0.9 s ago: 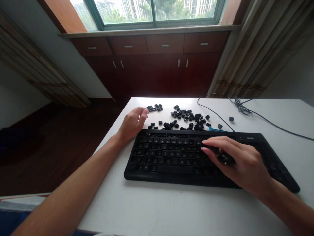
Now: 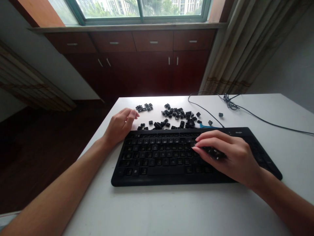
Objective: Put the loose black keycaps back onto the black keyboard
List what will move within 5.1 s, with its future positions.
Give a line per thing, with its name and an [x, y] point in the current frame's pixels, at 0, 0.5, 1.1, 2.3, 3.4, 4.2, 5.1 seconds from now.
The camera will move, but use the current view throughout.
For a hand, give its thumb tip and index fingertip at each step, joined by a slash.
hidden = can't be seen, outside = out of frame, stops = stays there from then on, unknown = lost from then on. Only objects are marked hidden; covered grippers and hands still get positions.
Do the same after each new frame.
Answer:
dark keycap puller with metal prongs: [215, 154] [206, 168] [205, 170] [207, 168] [203, 160] [180, 152] [196, 132]
left hand: [135, 112]/[139, 118] [135, 113]/[139, 118] [165, 152]/[167, 149] [165, 149]/[164, 148] [165, 148]/[163, 147] [174, 161]/[179, 154] [170, 149]/[171, 145]
right hand: [199, 151]/[196, 148] [194, 168]/[189, 154] [194, 167]/[188, 159] [193, 167]/[188, 160] [176, 147]/[199, 174] [177, 129]/[166, 139] [203, 124]/[187, 126]

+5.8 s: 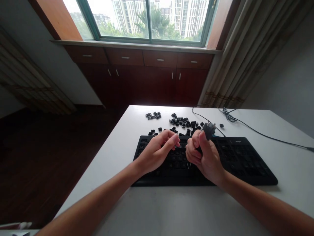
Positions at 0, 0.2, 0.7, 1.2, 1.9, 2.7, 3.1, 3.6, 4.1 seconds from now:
dark keycap puller with metal prongs: [206, 134] [202, 136] [204, 132] [204, 135] [207, 148] [212, 159] [226, 155] [216, 144] [213, 150]
left hand: [178, 138]/[180, 145] [177, 137]/[179, 144] [178, 137]/[180, 144] [177, 139]/[180, 142] [194, 186]/[192, 150] [193, 177]/[196, 151] [193, 172]/[194, 150] [193, 180]/[196, 148] [191, 178]/[192, 148]
right hand: [201, 132]/[198, 151] [198, 132]/[197, 152] [199, 128]/[199, 150] [193, 133]/[196, 155] [187, 145]/[191, 165] [191, 151]/[191, 170] [198, 147]/[198, 166] [198, 139]/[201, 161] [192, 145]/[196, 165]

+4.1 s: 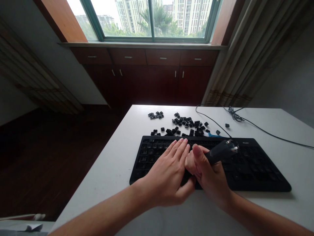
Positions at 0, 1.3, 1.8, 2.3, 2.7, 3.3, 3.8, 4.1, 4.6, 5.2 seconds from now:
dark keycap puller with metal prongs: [219, 152] [212, 155] [231, 148] [231, 138] [226, 126] [222, 126] [216, 128] [219, 129] [214, 136] [204, 171]
left hand: [194, 181]/[196, 149] [194, 175]/[195, 151] [191, 169]/[194, 148] [192, 168]/[190, 163] [194, 169]/[194, 163] [193, 167]/[198, 160] [193, 165]/[198, 158] [198, 173]/[192, 161] [196, 169]/[194, 160] [190, 164]/[195, 160]
right hand: [195, 147]/[200, 168] [188, 149]/[195, 169] [200, 139]/[210, 164] [207, 132]/[215, 151] [218, 122]/[209, 139] [211, 123]/[202, 132] [206, 126]/[202, 119] [207, 126]/[209, 144] [200, 140]/[200, 147] [204, 167]/[192, 161]

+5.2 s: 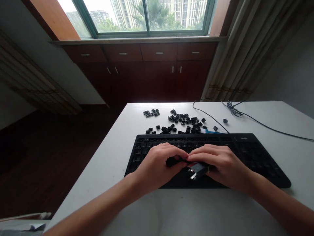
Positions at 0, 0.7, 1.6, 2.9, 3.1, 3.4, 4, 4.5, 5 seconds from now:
dark keycap puller with metal prongs: [199, 170] [203, 179] [208, 178] hidden hidden [200, 160] [233, 128] [244, 123] [224, 141]
left hand: [185, 163]/[190, 159] [173, 150]/[179, 148] [175, 153]/[181, 151] [173, 150]/[179, 148] [173, 150]/[179, 148] [174, 150]/[178, 148] [190, 191]/[193, 179] [188, 185]/[195, 173] [158, 142]/[165, 134]
right hand: [200, 165]/[186, 160] [198, 173]/[191, 172] [196, 174]/[191, 167] [177, 147]/[198, 174] [179, 139]/[202, 166] [178, 150]/[200, 175] [219, 127]/[224, 129] [232, 120]/[232, 116] [219, 136]/[210, 129]

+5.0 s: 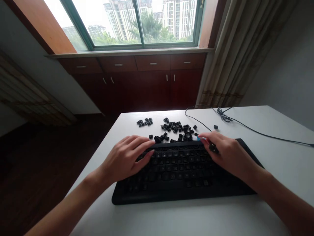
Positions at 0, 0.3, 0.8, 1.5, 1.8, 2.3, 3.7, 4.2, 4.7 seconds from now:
dark keycap puller with metal prongs: [213, 148] [199, 191] [199, 199] [201, 201] [200, 201] [199, 194] [199, 188] stops
left hand: [150, 153]/[157, 145] [141, 149]/[146, 142] [142, 144]/[145, 140] [140, 140]/[147, 142] [143, 139]/[143, 137] [170, 131]/[175, 125] [172, 128]/[171, 124] [171, 127]/[172, 125] [174, 123]/[174, 122]
right hand: [208, 144]/[200, 137] [193, 175]/[179, 170] [194, 180]/[180, 179] [197, 182]/[179, 185] [199, 183]/[179, 184] [199, 179]/[182, 180] [198, 177]/[182, 176] [198, 178]/[183, 177] [198, 178]/[184, 177]

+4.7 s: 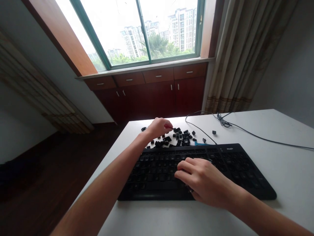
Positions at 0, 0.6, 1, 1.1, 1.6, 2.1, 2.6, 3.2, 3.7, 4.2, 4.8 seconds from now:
dark keycap puller with metal prongs: [190, 189] [189, 183] [184, 173] [178, 166] [178, 155] [202, 162] [202, 162] [204, 163] [201, 165] [200, 180] [198, 179]
handful of black keycaps: [169, 129] [154, 140] [158, 143] [159, 144] [160, 143] [155, 138] [161, 141] [162, 145] [158, 155] [174, 170] [176, 169]
single black keycap: hidden hidden hidden hidden [161, 149] [187, 154] [186, 155] [185, 155] [185, 155] [180, 169] [182, 169]
left hand: [172, 129]/[173, 128] [154, 138]/[157, 134] [156, 141]/[159, 137] [157, 141]/[159, 138] [156, 142]/[158, 138] [151, 138]/[153, 134] [156, 142]/[160, 139] [159, 144]/[164, 142] [160, 145]/[166, 144] [175, 167]/[181, 167] [179, 168]/[182, 171]
right hand: [191, 180]/[178, 179] [195, 177]/[175, 171] [181, 164]/[168, 156] [170, 160]/[163, 151] [167, 153]/[164, 147] [193, 158]/[186, 153] [192, 160]/[186, 153] [191, 161]/[192, 159] [191, 161]/[183, 153] [184, 177]/[180, 168] [185, 174]/[179, 165]

